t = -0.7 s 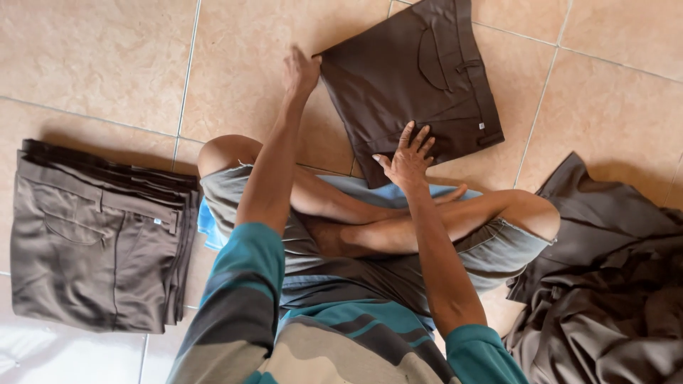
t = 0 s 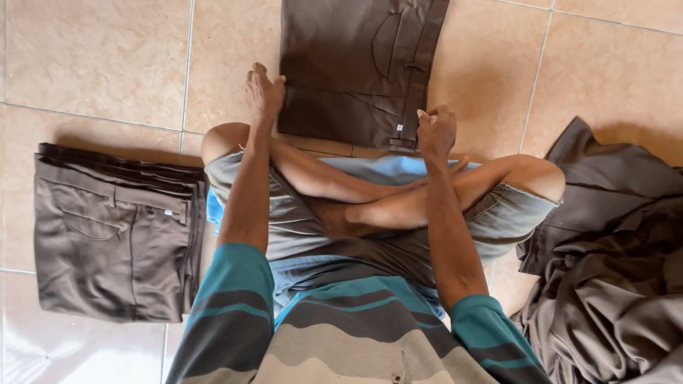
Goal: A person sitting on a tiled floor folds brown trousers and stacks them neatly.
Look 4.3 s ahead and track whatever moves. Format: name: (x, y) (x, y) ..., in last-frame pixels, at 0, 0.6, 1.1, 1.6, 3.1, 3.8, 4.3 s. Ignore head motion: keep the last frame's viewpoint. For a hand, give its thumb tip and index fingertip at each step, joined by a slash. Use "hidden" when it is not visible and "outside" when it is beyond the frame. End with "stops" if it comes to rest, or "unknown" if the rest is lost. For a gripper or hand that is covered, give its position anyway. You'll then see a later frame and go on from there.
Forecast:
left hand: (284, 79)/(269, 70) (305, 117)/(270, 83) (321, 109)/(294, 68) (323, 109)/(295, 68) (317, 107)/(296, 71) (299, 74)/(271, 61) (295, 72)/(279, 57)
right hand: (421, 113)/(427, 116) (415, 123)/(418, 109) (421, 113)/(425, 116) (393, 108)/(413, 86) (405, 95)/(428, 77) (418, 85)/(444, 82) (416, 82)/(424, 76)

